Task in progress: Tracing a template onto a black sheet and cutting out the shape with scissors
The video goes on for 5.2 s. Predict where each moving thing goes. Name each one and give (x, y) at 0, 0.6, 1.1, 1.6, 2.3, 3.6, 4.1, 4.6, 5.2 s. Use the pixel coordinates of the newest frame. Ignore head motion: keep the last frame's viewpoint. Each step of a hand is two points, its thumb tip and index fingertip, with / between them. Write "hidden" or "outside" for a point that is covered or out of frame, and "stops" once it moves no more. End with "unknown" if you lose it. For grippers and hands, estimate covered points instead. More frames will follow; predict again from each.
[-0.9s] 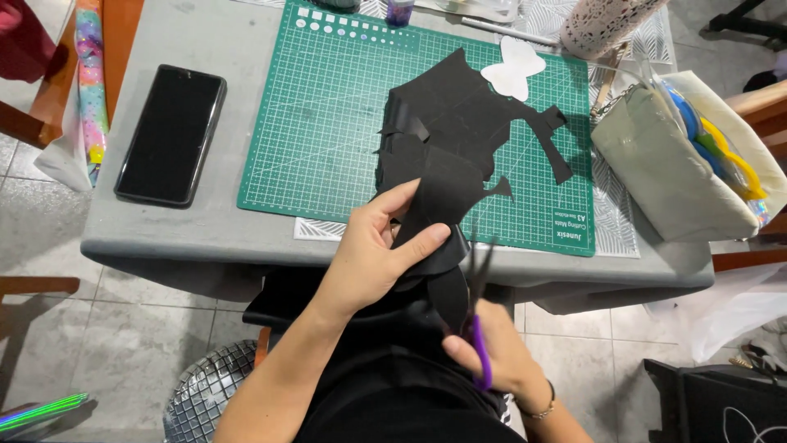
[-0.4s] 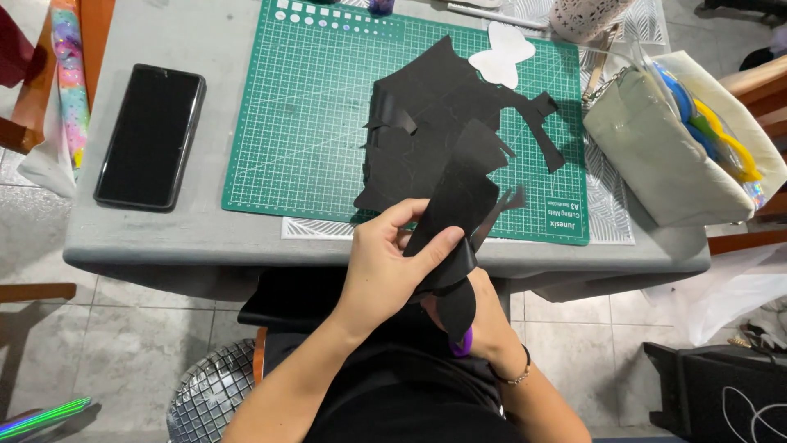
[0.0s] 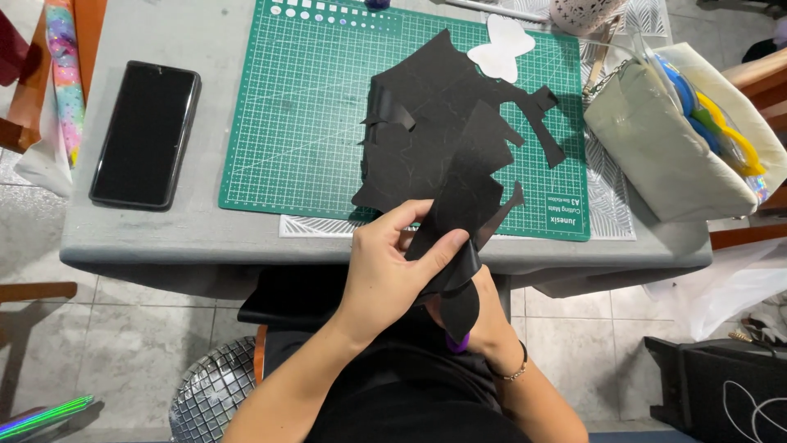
purple-handled scissors: (462, 293) (465, 293) (471, 293) (469, 289) (467, 280) (471, 265) (470, 263) (472, 263) (473, 256)
small black sheet piece: (464, 212) (458, 216) (461, 219) (459, 228) (460, 233) (458, 237) (456, 247) (453, 250) (446, 246)
left hand: (458, 235)/(451, 213) (458, 234)/(451, 216) (460, 234)/(453, 231) (456, 224)/(454, 227) (456, 225)/(448, 232) (452, 232)/(449, 245) (456, 233)/(452, 243) (460, 232)/(457, 238) (461, 221)/(460, 229)
right hand: (425, 290)/(423, 285) (424, 301)/(429, 294) (432, 310)/(441, 300) (442, 321)/(451, 305) (436, 313)/(449, 312) (444, 317)/(473, 313) (453, 321)/(468, 309) (446, 313)/(466, 309) (445, 314)/(456, 302)

